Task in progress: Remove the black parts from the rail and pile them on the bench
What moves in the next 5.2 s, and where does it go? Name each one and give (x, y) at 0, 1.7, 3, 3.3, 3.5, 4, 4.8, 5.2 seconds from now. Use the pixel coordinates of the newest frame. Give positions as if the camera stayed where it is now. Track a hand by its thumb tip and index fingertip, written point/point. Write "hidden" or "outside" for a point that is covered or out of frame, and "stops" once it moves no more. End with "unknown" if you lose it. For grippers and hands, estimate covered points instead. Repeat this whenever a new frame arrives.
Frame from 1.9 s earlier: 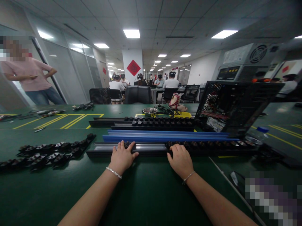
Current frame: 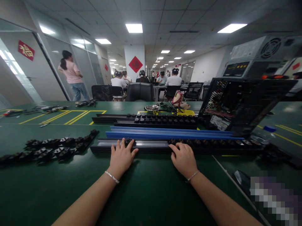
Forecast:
small black plastic part: (127, 143) (104, 142) (95, 140) (89, 141) (85, 141) (75, 148) stops
left hand: (137, 150)/(132, 140) (118, 144)/(109, 139) (105, 140)/(102, 138) unknown

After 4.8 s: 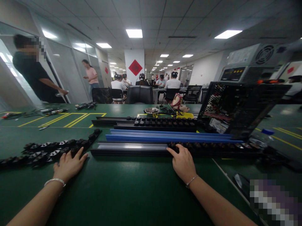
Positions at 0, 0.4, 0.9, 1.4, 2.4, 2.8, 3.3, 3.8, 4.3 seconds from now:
small black plastic part: (171, 146) (171, 146) (171, 146) (170, 144) (166, 146) (164, 145) (162, 145) (162, 145) (155, 145)
left hand: (86, 152)/(81, 148) (87, 151)/(81, 143) (144, 160)/(144, 147) (155, 161)/(156, 146) (155, 162)/(158, 150) (155, 162)/(160, 149) (158, 166)/(160, 149) unknown
right hand: (176, 156)/(168, 148) (175, 156)/(168, 147) (174, 157)/(168, 147) (172, 156)/(167, 148) (170, 158)/(168, 150) (168, 159)/(165, 149) (168, 160)/(163, 150) (168, 161)/(162, 150) (166, 163)/(158, 152)

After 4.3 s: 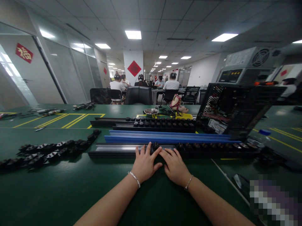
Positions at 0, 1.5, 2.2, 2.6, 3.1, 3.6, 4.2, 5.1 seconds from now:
small black plastic part: (155, 146) (151, 146) (146, 147) (143, 146) (141, 145) (139, 146) (136, 146) (132, 146)
left hand: (161, 165)/(161, 148) (159, 160)/(156, 147) (153, 157)/(150, 147) (153, 157)/(149, 146) (152, 156)/(146, 145) unknown

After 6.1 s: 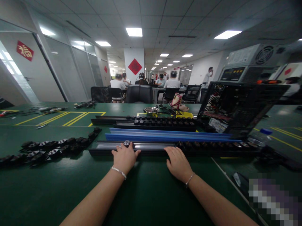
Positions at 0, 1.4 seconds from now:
small black plastic part: (127, 144) (113, 144)
left hand: (139, 150)/(131, 143) (126, 149)/(118, 143)

